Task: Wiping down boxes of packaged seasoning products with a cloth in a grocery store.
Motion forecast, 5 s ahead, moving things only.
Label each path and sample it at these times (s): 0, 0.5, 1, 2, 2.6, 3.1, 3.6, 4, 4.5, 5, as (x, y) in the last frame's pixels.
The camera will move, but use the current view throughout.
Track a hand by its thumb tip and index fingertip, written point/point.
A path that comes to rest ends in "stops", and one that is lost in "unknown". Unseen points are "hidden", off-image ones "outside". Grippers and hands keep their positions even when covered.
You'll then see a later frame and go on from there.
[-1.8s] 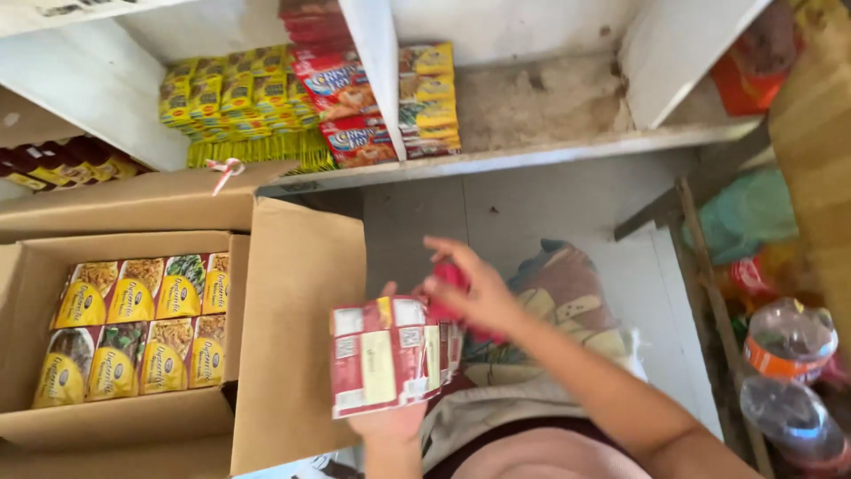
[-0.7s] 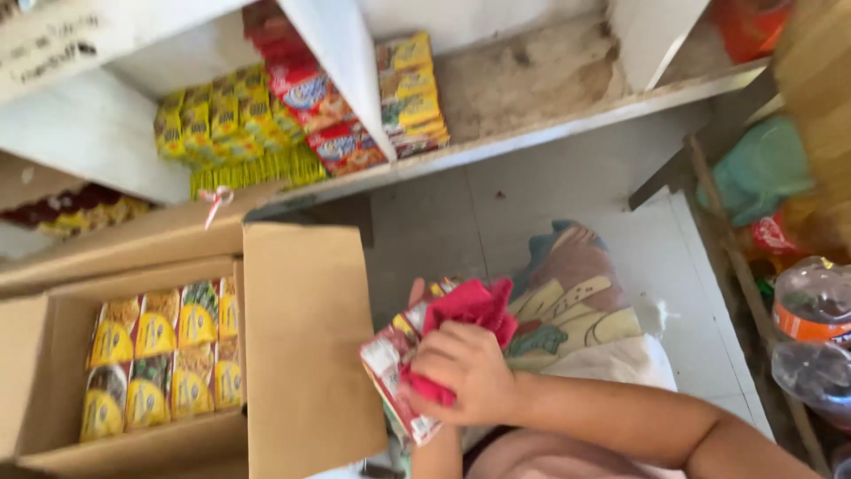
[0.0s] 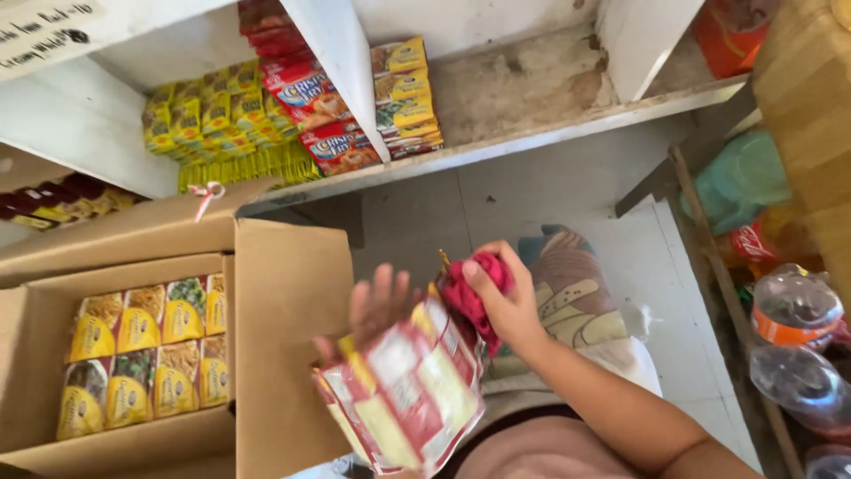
red cloth: (475, 290) (434, 287) (454, 341) (440, 338) (442, 298) (436, 369) (455, 269) (434, 267) (437, 308) (435, 300)
strip of yellow oyster sauce sachets: (402, 389) (426, 391) (393, 383) (378, 371) (405, 379) (401, 341) (404, 361) (399, 366) (390, 385) (410, 389)
left hand: (342, 341)/(379, 284) (380, 319)/(414, 276) (354, 333)/(405, 276) (353, 337)/(397, 280) (358, 366)/(402, 313) (375, 351)/(407, 313) (374, 355)/(398, 315) (383, 393)/(407, 350) (386, 427)/(401, 395) (434, 415)/(443, 372)
right hand: (468, 264)/(471, 269) (397, 322)/(413, 308) (404, 412)/(423, 400) (389, 412)/(402, 386) (414, 326)/(419, 286) (407, 396)/(411, 363) (415, 301)/(428, 282) (406, 287)/(417, 267) (410, 320)/(418, 304) (415, 312)/(420, 294)

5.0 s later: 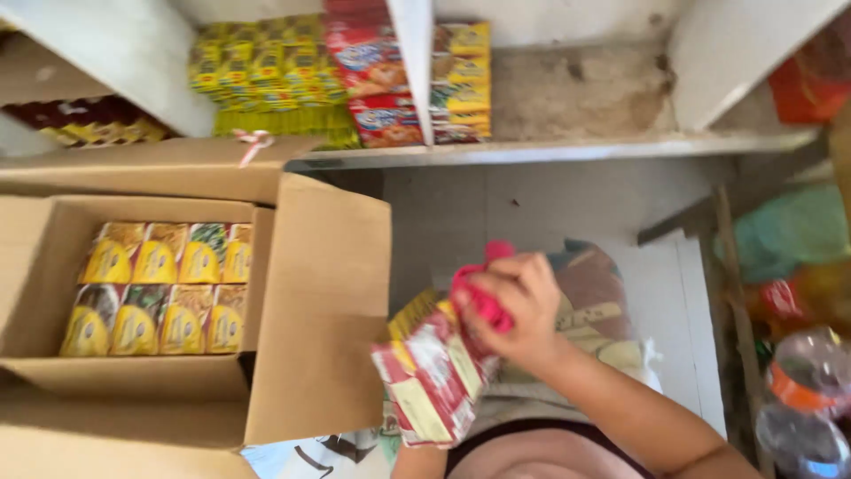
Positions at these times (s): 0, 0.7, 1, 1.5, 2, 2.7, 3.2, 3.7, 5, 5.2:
red cloth: (481, 293) (470, 319) (455, 357) (457, 312) outside (276, 272) stops
strip of yellow oyster sauce sachets: (431, 375) (444, 395) (413, 366) (439, 376) (481, 355) (461, 376) (464, 375) (441, 334) (530, 300) (526, 301)
left hand: (452, 407)/(467, 366) (421, 340)/(429, 299) (413, 334)/(425, 288) (423, 315)/(448, 281) (466, 375)/(490, 356) (435, 345)/(475, 323) unknown
right hand: (460, 300)/(472, 284) (448, 314)/(458, 300) (432, 349)/(435, 336) (396, 350)/(397, 329) (108, 101)/(102, 102) (418, 266)/(384, 248) (474, 320)/(457, 316) (511, 297)/(504, 303) (558, 244)/(550, 225) (568, 248)/(564, 227)

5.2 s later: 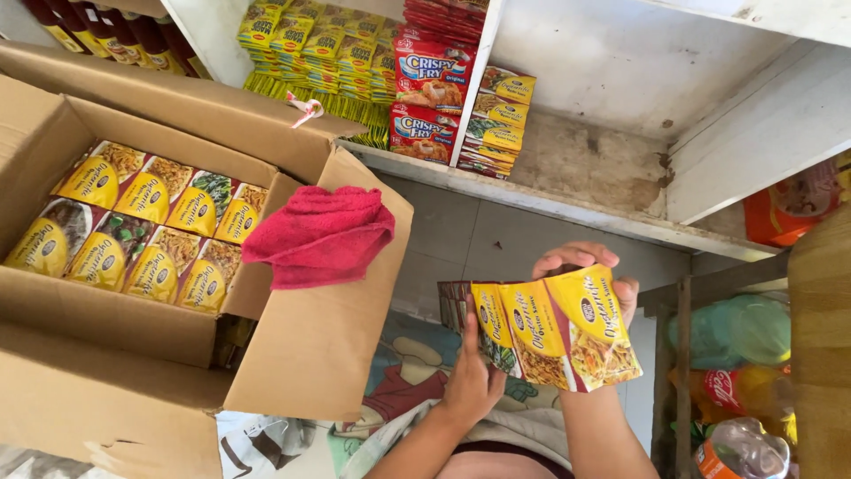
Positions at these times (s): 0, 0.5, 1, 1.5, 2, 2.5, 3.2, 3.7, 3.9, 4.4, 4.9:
strip of yellow oyster sauce sachets: (548, 330) (553, 329) (485, 326) (494, 341) (506, 343) (503, 345) (488, 340) (490, 339) (524, 340) (596, 353) (548, 377)
left hand: (502, 361)/(465, 313) (455, 348)/(466, 303) (449, 321)/(466, 295) (473, 343)/(491, 307) (496, 370)/(463, 310) (479, 356)/(460, 325) (478, 347)/(480, 335) (492, 352)/(484, 326) (529, 403)/(497, 314) (466, 335)/(476, 309) (429, 285)/(464, 272)
right hand: (619, 287)/(618, 268) (652, 306)/(643, 284) (562, 354)/(556, 336) (520, 336)/(508, 292) (525, 346)/(531, 325) (532, 361)/(526, 309) (523, 340)/(522, 307) (531, 330)/(524, 321) (581, 326)/(569, 326) (702, 340)/(720, 343) (726, 435)/(748, 436)

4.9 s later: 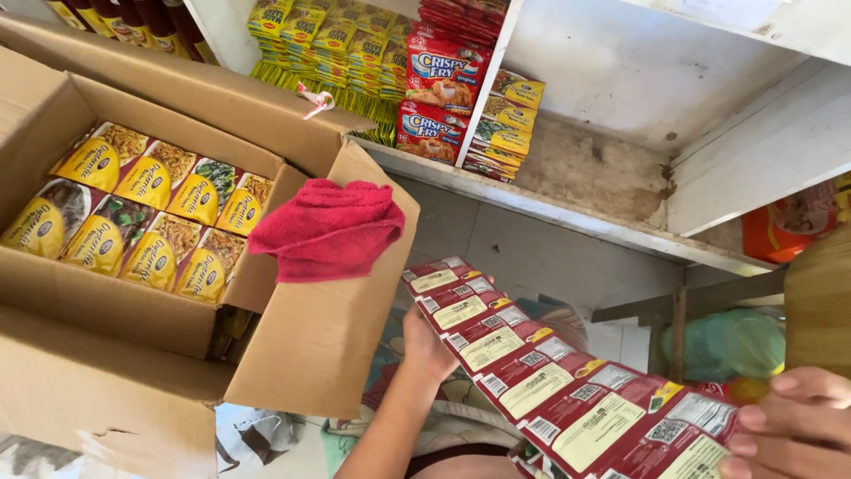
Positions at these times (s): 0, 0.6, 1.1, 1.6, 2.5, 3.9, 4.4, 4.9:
strip of yellow oyster sauce sachets: (545, 383) (529, 389) (553, 370) (517, 357) (523, 291) (528, 165) (540, 156) (526, 156)
left hand: (430, 285)/(466, 274) (425, 264)/(497, 257) (466, 326)/(539, 320) (493, 330)/(518, 316) (491, 266)/(479, 245) (516, 135)/(514, 127) (528, 152)/(529, 115) (515, 188)/(520, 159)
right hand: (720, 450)/(741, 452) (681, 478)/outside (604, 359)/(600, 353) (548, 276)/(543, 250) (535, 294)/(532, 276) (552, 145)/(540, 146) (540, 152)/(533, 149) (534, 155)/(529, 157)

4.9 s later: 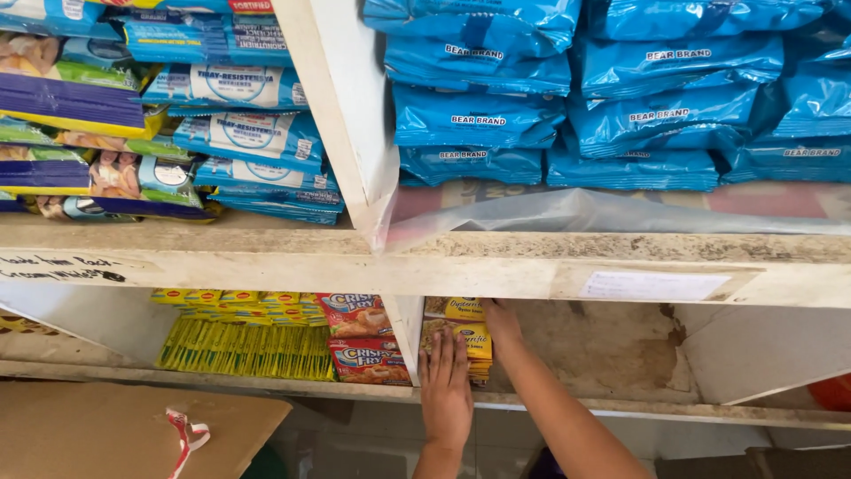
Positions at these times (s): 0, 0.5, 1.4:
strip of yellow oyster sauce sachets: (463, 330) (454, 334) (444, 301)
left hand: (462, 367)/(458, 333) (475, 382)/(442, 352) outside
right hand: (483, 296)/(479, 294) (489, 295)/(474, 302) (537, 424)/(529, 414)

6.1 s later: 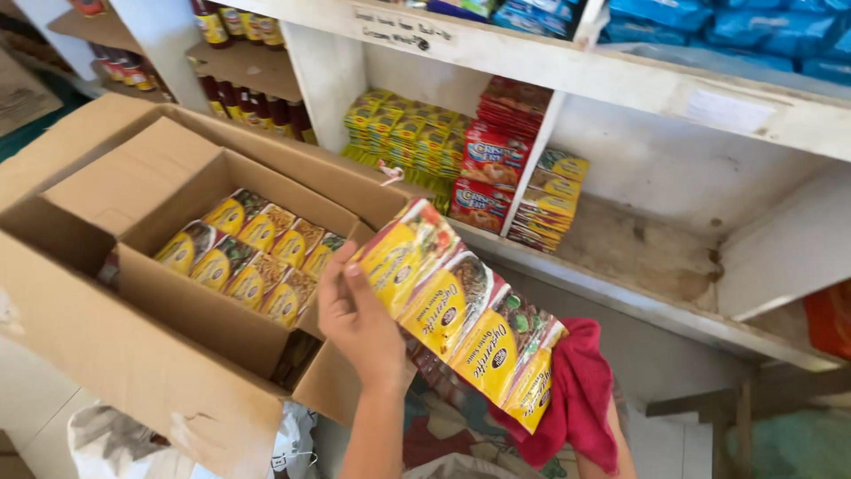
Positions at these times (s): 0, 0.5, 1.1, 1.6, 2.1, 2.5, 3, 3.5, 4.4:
red cloth: hidden (626, 339) (598, 300) (608, 242) (621, 308) (523, 349) (496, 355) (494, 323) (476, 397)
strip of yellow oyster sauce sachets: (459, 313) (487, 308) (591, 361) (523, 311) (492, 291) (493, 285) (452, 395) hidden hidden
left hand: (356, 265)/(357, 247) (370, 299)/(368, 284) (569, 329)/(569, 296) (508, 306)/(521, 315) (469, 297)/(484, 288) (481, 324)/(519, 322) (459, 301)/(505, 293) (461, 307)/(483, 295) (480, 324)/(502, 318)

